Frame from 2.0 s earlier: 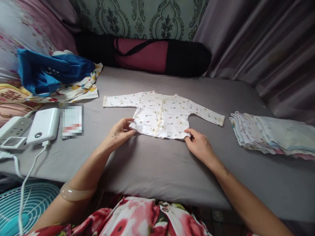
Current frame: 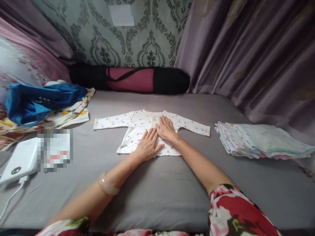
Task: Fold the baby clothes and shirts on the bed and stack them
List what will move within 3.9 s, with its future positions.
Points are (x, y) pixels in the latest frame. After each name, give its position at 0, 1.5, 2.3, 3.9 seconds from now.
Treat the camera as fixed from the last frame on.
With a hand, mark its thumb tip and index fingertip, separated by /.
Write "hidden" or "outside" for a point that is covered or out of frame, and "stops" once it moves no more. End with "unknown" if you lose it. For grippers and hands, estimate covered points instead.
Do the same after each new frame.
left hand: (163, 143)/(159, 130) (170, 124)/(172, 125) (179, 127)/(176, 115) (154, 117)/(154, 110)

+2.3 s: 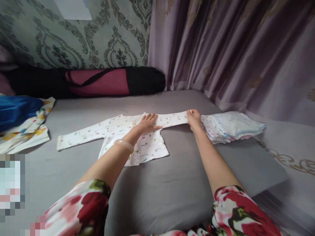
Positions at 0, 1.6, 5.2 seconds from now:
left hand: (161, 127)/(157, 115) (133, 121)/(132, 114) (120, 125)/(131, 125)
right hand: (187, 110)/(187, 111) (159, 102)/(154, 106) (152, 150)/(155, 137)

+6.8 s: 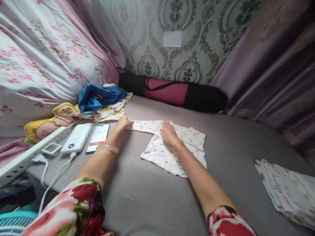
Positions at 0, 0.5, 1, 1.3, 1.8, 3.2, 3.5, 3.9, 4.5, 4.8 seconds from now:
right hand: (163, 129)/(164, 123) (154, 131)/(159, 122) (158, 129)/(159, 121) (182, 121)/(174, 125) (186, 131)/(185, 125) (176, 134)/(176, 127) (185, 131)/(187, 126) (186, 133)/(192, 129) (176, 133)/(176, 127) (184, 132)/(186, 127)

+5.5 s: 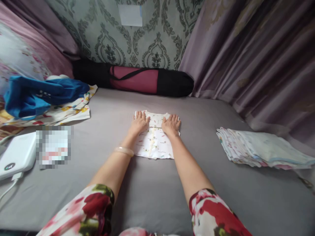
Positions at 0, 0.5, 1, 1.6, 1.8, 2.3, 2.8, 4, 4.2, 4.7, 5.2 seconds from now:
white patterned baby shirt: (154, 134) (154, 134) (154, 136) (155, 136) (154, 136) (155, 136) (156, 127) (157, 122) stops
left hand: (149, 117)/(144, 112) (151, 143)/(151, 131) (141, 145)/(142, 133) (124, 154)/(129, 154) unknown
right hand: (165, 117)/(172, 115) (155, 144)/(154, 133) (165, 148)/(164, 137) (183, 160)/(178, 160) (184, 160)/(179, 161) (183, 154)/(176, 155) (181, 131)/(179, 129) (176, 117)/(178, 111) (162, 120)/(161, 112) (158, 120)/(156, 114) (157, 121)/(156, 115)

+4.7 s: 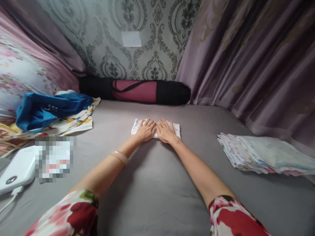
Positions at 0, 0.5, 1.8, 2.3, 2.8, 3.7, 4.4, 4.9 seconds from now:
left hand: (155, 128)/(156, 123) (156, 130)/(155, 123) (154, 131)/(151, 122) (150, 129)/(146, 121) (142, 128)/(139, 122) (137, 128)/(137, 124) stops
right hand: (157, 129)/(156, 122) (157, 130)/(156, 123) (160, 130)/(159, 124) (164, 128)/(165, 122) (170, 128)/(173, 123) (162, 128)/(165, 121) (151, 128)/(153, 122) (145, 128)/(148, 121)

